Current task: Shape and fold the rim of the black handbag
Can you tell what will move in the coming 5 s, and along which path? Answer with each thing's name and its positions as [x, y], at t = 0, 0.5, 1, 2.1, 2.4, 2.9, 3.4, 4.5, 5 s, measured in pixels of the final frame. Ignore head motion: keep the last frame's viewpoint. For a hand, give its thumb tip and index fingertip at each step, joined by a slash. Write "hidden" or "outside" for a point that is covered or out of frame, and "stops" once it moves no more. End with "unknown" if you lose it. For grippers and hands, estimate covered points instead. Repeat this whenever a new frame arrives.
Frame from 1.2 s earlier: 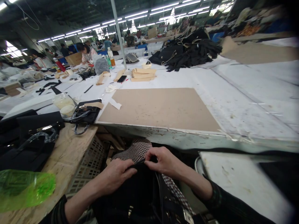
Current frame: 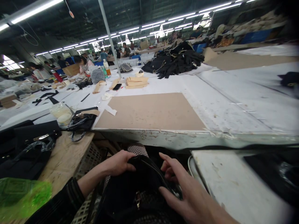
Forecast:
black handbag with gold hardware: [138, 190] [135, 192] [130, 186] [133, 189] [134, 190] [133, 191] [135, 188] [133, 191] [134, 194]
left hand: [136, 171]/[139, 168] [125, 182]/[125, 179] [123, 172]/[121, 163] [128, 167]/[123, 170] [128, 170]/[123, 173] [127, 173]/[123, 174] [127, 166]/[122, 170] [128, 169]/[132, 171] [128, 171]/[131, 173]
right hand: [163, 190]/[157, 156] [155, 170]/[148, 168] [137, 169]/[137, 163] [145, 172]/[142, 172] [146, 172]/[145, 164] [144, 172]/[144, 173] [145, 164]/[146, 164] [144, 167]/[142, 169] [134, 169]/[141, 174]

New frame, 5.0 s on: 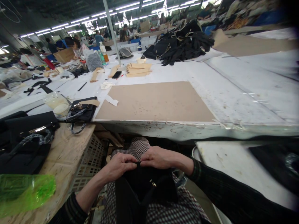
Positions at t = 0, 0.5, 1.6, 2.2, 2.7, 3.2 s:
black handbag with gold hardware: [144, 189] [143, 186] [138, 192] [137, 191] [138, 196] [140, 202]
left hand: [136, 166]/[138, 167] [135, 166]/[136, 167] [121, 176]/[123, 172] [121, 170]/[123, 170] [121, 176]/[124, 173] [122, 180]/[124, 176]
right hand: [143, 164]/[150, 168] [159, 164]/[162, 172] [135, 169]/[130, 170] [131, 170]/[127, 169] [125, 174]/[130, 177] [126, 178]/[130, 180]

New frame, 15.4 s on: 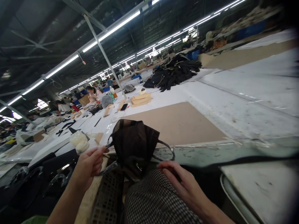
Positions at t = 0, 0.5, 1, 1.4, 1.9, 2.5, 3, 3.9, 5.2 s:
black handbag with wrapped handles: [135, 146] [143, 175] [157, 222] [151, 215] [148, 210] [148, 208] [148, 210] outside outside

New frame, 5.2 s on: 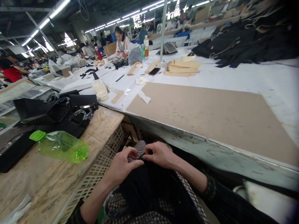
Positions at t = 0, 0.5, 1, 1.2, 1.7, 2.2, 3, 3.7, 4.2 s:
black handbag with wrapped handles: [152, 190] [156, 185] [155, 186] [152, 191] [157, 192] [165, 211] [173, 198] [167, 200] [166, 195]
left hand: [139, 159]/[137, 158] [146, 160]/[146, 158] [147, 161]/[150, 159] [154, 164]/[150, 161] [160, 163]/[160, 159] [145, 177]/[152, 175] [174, 173]/[179, 176] [145, 174]/[146, 169] [139, 170]/[141, 169]
right hand: [144, 157]/[148, 158] [152, 156]/[155, 158] [153, 155]/[158, 153] [153, 155]/[156, 151] [190, 219]/[191, 173] outside/[222, 217] [211, 194]/[198, 188] [210, 199]/[206, 205] unknown

